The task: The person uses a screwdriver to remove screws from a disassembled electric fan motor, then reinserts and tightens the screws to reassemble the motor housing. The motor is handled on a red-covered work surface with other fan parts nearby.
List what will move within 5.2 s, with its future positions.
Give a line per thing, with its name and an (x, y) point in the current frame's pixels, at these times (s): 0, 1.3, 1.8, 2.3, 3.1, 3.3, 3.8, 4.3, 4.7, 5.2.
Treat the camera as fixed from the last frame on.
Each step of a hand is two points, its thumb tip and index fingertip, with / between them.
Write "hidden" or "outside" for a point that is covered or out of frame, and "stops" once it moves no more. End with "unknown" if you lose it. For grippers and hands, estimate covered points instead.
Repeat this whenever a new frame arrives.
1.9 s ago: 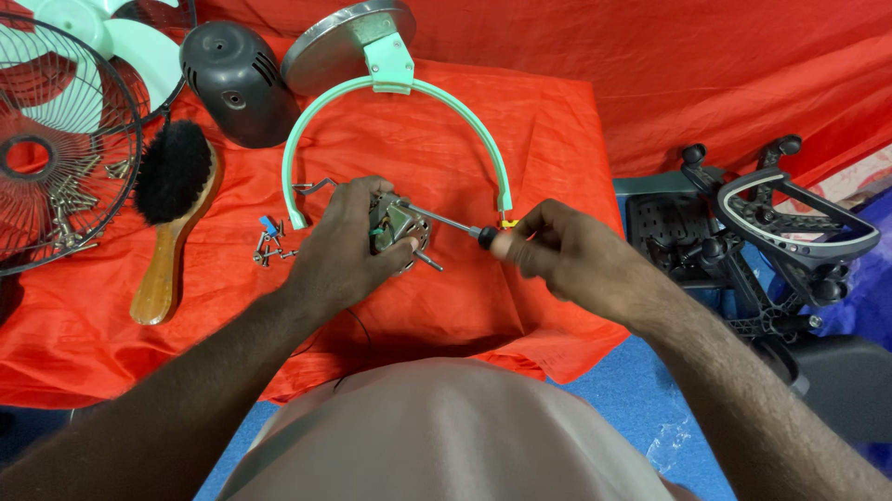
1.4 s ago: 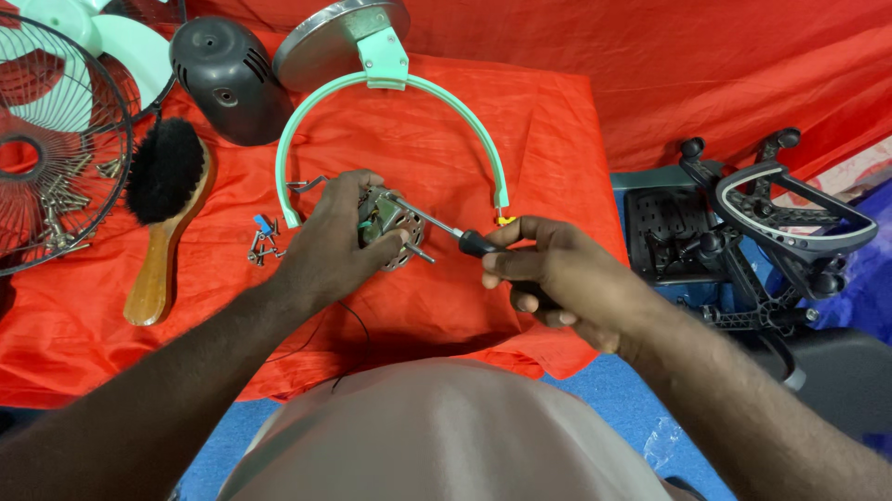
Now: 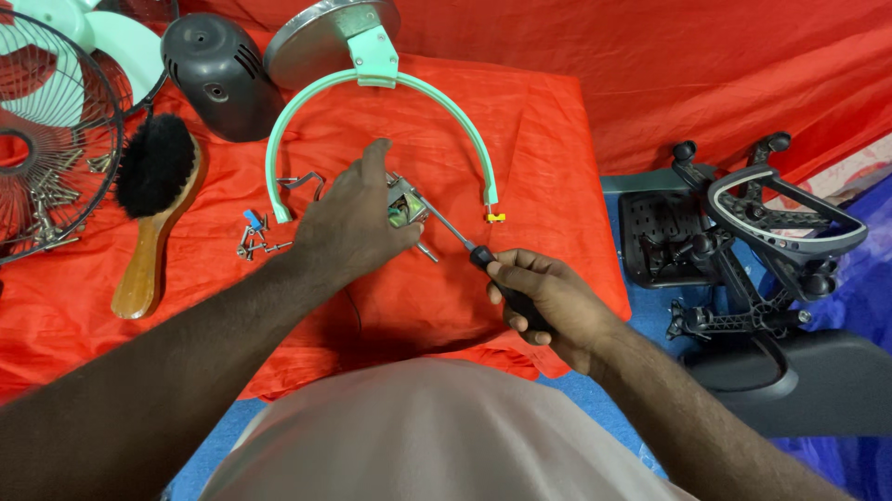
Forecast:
black-handled screwdriver: (475, 250) (372, 166) (355, 190) (375, 167) (458, 162) (457, 163) (467, 167) (501, 161) (519, 149) (520, 147)
metal fan motor with wires: (401, 212) hidden (376, 201) (345, 191) (373, 233) stops
long silver screw: hidden hidden hidden (309, 160) (384, 167) (395, 179) (402, 175) (437, 160) (456, 151) (456, 149)
left hand: (413, 234)/(378, 148) (227, 217)/(235, 225) (304, 246)/(298, 236) (297, 154)/(311, 157) (404, 167)/(410, 192) (372, 136)/(382, 191) (336, 121)/(412, 177) (332, 112)/(413, 181) (332, 119)/(422, 176) (335, 113)/(417, 169)
right hand: (496, 265)/(492, 275) (345, 197)/(340, 215) (327, 214)/(327, 230) (340, 199)/(339, 212) (425, 187)/(418, 197) (421, 196)/(403, 207) (422, 195)/(405, 198) (449, 183)/(444, 183) (465, 167)/(467, 176) (466, 168)/(469, 176)

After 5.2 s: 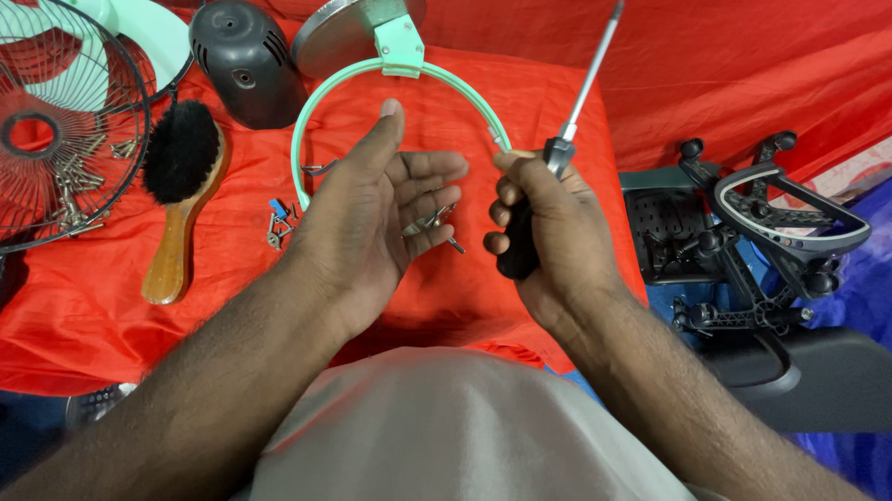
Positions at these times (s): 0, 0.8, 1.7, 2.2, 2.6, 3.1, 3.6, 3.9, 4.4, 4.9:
black-handled screwdriver: (564, 139) (567, 144) (561, 138) (547, 144) (524, 149) (523, 153) (525, 153) (521, 160) (490, 183) (487, 188)
long silver screw: (499, 141) (503, 146) (495, 141) (481, 150) (457, 164) (455, 176) (457, 173) (456, 187) hidden hidden
left hand: (386, 100)/(457, 160) (404, 110)/(485, 167) (411, 135)/(462, 171) (426, 134)/(465, 164) (447, 165)/(456, 168) (431, 184)/(452, 165) (445, 178)/(454, 157) (437, 176)/(436, 196) (427, 181)/(436, 205) (385, 190)/(390, 211)
right hand: (509, 160)/(511, 168) (514, 162)/(518, 171) (507, 158)/(514, 170) (495, 169)/(495, 176) (470, 181)/(478, 191) (471, 188)/(480, 199) (473, 188)/(480, 195) (473, 198)/(479, 203) (465, 200)/(439, 218) (452, 223)/(448, 229)

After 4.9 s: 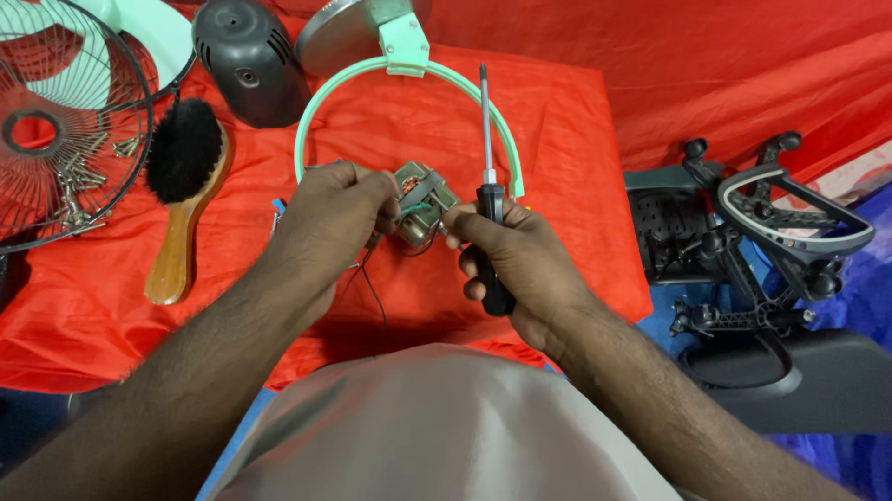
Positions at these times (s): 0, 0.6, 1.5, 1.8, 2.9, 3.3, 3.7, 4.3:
black-handled screwdriver: (489, 185) (466, 196) (436, 205) (425, 213) (415, 216) (436, 203) stops
left hand: (387, 187)/(392, 208) (420, 214)/(430, 230) (412, 221)/(416, 230) (381, 223)/(391, 227) (389, 207)/(388, 211) (391, 211)/(395, 209) (393, 214)/(394, 205) (397, 218)/(393, 210)
right hand: (454, 220)/(450, 226) (441, 231)/(454, 258) (430, 241)/(457, 235) (424, 245)/(449, 235) (415, 237)/(433, 223) (415, 235)/(450, 228) stops

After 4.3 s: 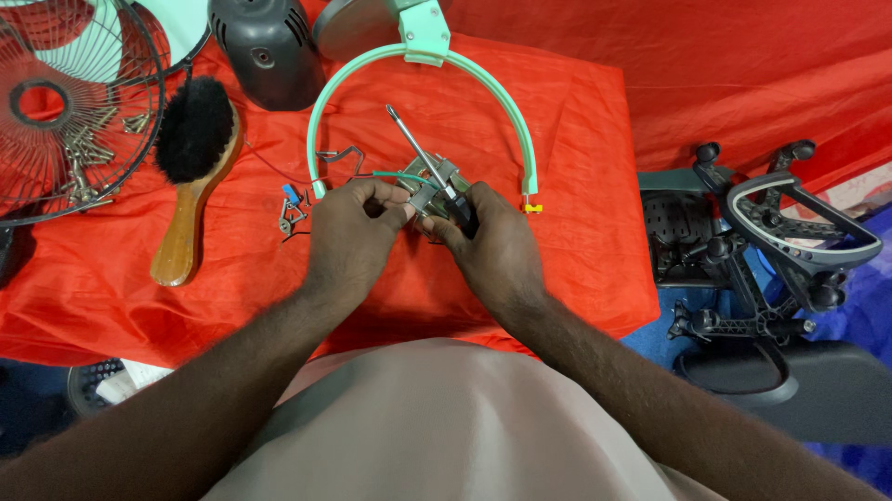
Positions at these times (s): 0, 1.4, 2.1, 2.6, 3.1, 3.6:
black-handled screwdriver: (452, 193) (508, 267) (502, 266) (497, 265) stops
right hand: (423, 222)/(459, 221) (531, 302)/(535, 274) (525, 299)/(529, 285) (525, 292)/(527, 299) (522, 281)/(518, 300) (530, 279)/(524, 311)

